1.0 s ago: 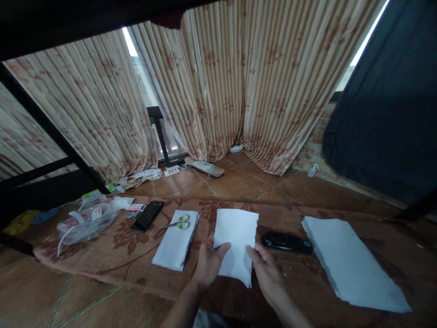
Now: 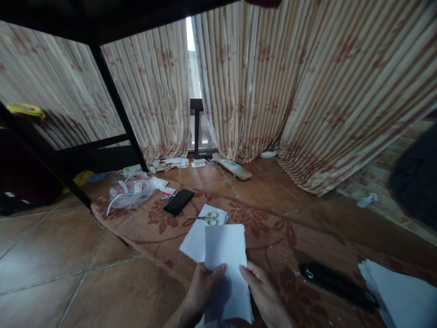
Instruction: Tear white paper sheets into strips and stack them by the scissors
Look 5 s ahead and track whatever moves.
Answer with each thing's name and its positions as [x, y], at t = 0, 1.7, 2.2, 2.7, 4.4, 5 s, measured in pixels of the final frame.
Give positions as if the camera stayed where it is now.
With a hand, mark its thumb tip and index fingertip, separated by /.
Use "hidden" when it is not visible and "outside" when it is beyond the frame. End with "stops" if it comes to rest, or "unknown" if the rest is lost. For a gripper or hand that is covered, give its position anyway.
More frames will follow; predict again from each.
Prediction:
bundle of white paper sheets: [227, 269] hidden hidden [295, 289] [291, 282] [290, 279]
right hand: [242, 265]/[234, 263] [317, 248]/[312, 248] [317, 251]/[311, 252] [315, 250]/[310, 252] [355, 249]/[346, 247] [327, 274]/[313, 270]

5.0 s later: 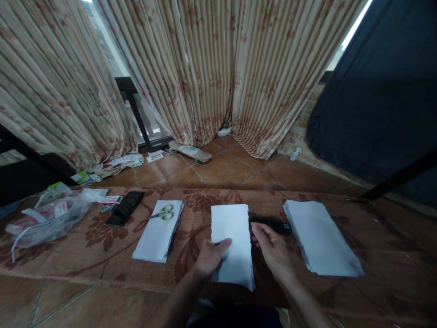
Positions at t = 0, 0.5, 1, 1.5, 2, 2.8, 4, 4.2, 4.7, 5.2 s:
bundle of white paper sheets: [232, 243] [233, 244] [230, 228] [232, 220] [231, 220] [231, 222] [238, 232] [239, 232] [237, 230] [237, 214]
left hand: [234, 240]/[233, 240] [234, 240]/[233, 237] [231, 229]/[231, 231] [236, 244]/[235, 248] [234, 243]/[233, 247] [236, 244]/[236, 248] [241, 258]/[242, 253] [242, 258]/[242, 252] [239, 251]/[238, 249] [234, 232]/[235, 236]
right hand: [254, 228]/[249, 228] [252, 229]/[248, 226] [245, 254]/[238, 256] [245, 246]/[239, 249] [242, 246]/[237, 249] [242, 247]/[238, 250] [257, 225]/[257, 227] [257, 225]/[259, 221] [258, 224]/[258, 220] [272, 208]/[271, 206]

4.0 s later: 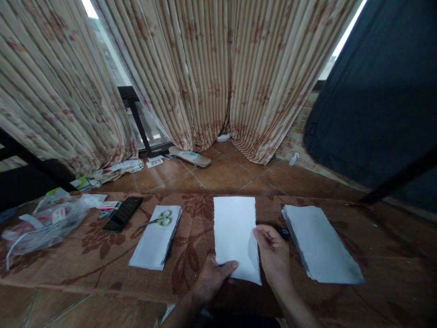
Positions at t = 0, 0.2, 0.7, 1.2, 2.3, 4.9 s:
bundle of white paper sheets: [236, 237] [237, 238] [236, 236] [236, 219] [245, 219] [299, 234]
left hand: [239, 263]/[240, 259] [240, 264]/[240, 258] [237, 257]/[236, 255] [233, 238]/[233, 242] [233, 238]/[235, 238] [247, 273]/[247, 272]
right hand: [254, 230]/[255, 232] [255, 230]/[257, 226] [255, 229]/[256, 225] [270, 212]/[269, 211] [260, 214]/[259, 216] unknown

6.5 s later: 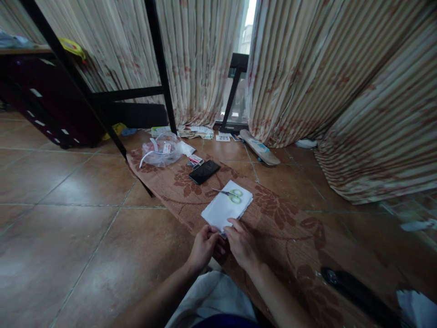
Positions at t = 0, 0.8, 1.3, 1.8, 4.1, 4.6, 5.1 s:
torn white paper sheet: [226, 208] [230, 202] [270, 238] [292, 249] [288, 247] [288, 247] hidden
torn white paper sheet: hidden hidden [227, 208] [227, 208] [229, 204] [234, 203] [280, 241]
left hand: [221, 234]/[217, 233] [221, 235]/[219, 230] [224, 235]/[220, 230] [274, 275]/[288, 270] unknown
right hand: [229, 232]/[222, 234] [237, 220]/[232, 216] [283, 276]/[274, 263] [292, 291]/[279, 277] [231, 217]/[229, 218] [239, 217]/[227, 214] [291, 283]/[279, 274]

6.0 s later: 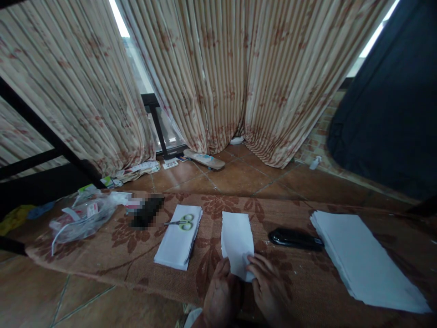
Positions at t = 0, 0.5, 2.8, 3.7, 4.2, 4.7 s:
torn white paper sheet: [178, 237] [178, 237] [233, 242] [237, 243] stops
left hand: [234, 282]/[246, 275] [238, 280]/[243, 262] unknown
right hand: [259, 279]/[245, 273] [261, 278]/[244, 268] [249, 271]/[240, 272] [258, 277]/[247, 277] stops

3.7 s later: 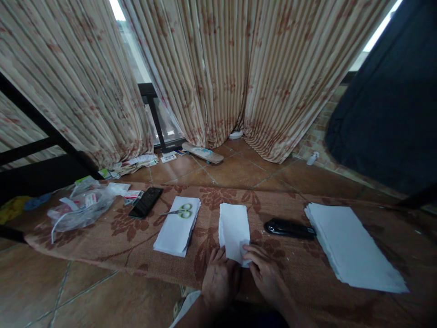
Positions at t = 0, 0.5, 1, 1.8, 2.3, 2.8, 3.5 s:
left hand: [236, 268]/[243, 266] [237, 267]/[241, 270] [237, 268]/[241, 271] [238, 269]/[244, 261] [232, 266]/[238, 250] [240, 270]/[245, 256] [240, 267]/[239, 262]
right hand: [252, 262]/[243, 263] [254, 263]/[243, 263] [254, 265]/[243, 264] [254, 266]/[243, 265] [256, 267]/[240, 257] [257, 267]/[240, 257] [193, 252]/[184, 251]

